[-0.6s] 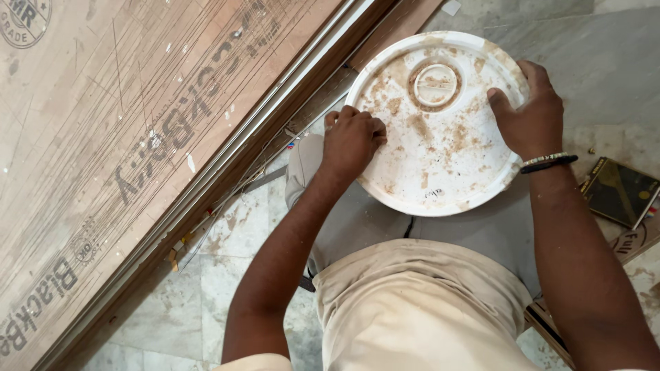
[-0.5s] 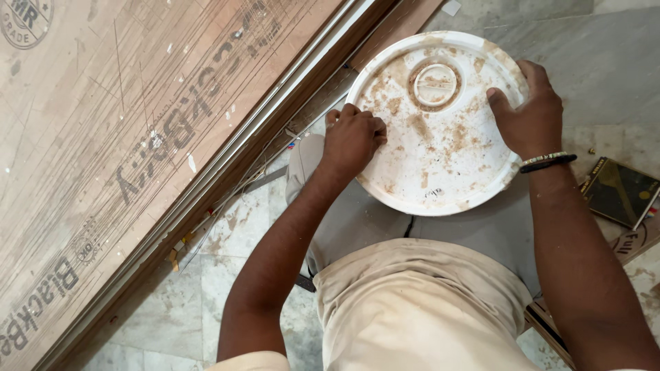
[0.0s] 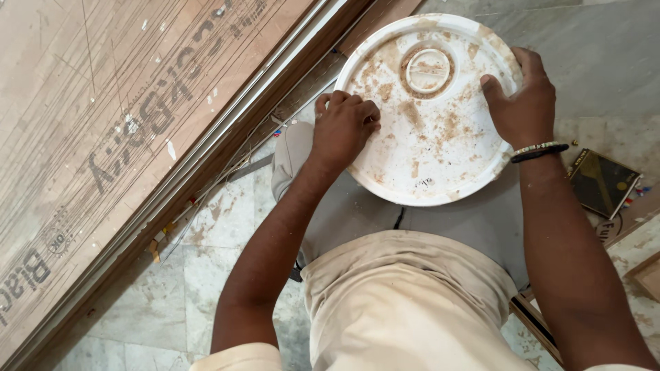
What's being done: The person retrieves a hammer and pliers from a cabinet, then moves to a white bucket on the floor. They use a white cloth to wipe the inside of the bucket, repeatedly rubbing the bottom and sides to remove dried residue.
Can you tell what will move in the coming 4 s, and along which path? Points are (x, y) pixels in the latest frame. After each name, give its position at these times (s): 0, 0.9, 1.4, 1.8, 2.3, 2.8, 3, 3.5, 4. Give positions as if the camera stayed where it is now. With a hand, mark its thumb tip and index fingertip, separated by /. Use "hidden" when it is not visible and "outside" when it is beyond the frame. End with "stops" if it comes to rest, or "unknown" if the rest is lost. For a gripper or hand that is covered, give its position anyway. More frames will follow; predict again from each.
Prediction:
left hand: (379, 127)/(374, 120) (363, 115)/(359, 103) (386, 92)/(381, 90) (390, 91)/(385, 85) (379, 92)/(377, 90) (383, 87)/(381, 79) (374, 76)/(372, 72) (373, 79)/(362, 90) (381, 87)/(379, 90)

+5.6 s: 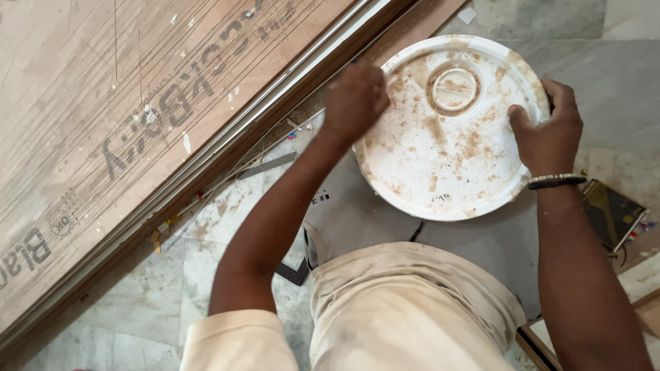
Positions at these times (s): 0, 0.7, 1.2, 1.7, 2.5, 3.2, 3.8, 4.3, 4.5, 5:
left hand: (375, 90)/(370, 89) (401, 95)/(401, 89) (398, 97)/(394, 91) (296, 84)/(295, 80) (396, 83)/(392, 84) (416, 87)/(412, 86) (421, 89)/(420, 83) (425, 77)/(422, 71) (425, 83)/(424, 76) (422, 75)/(422, 66)

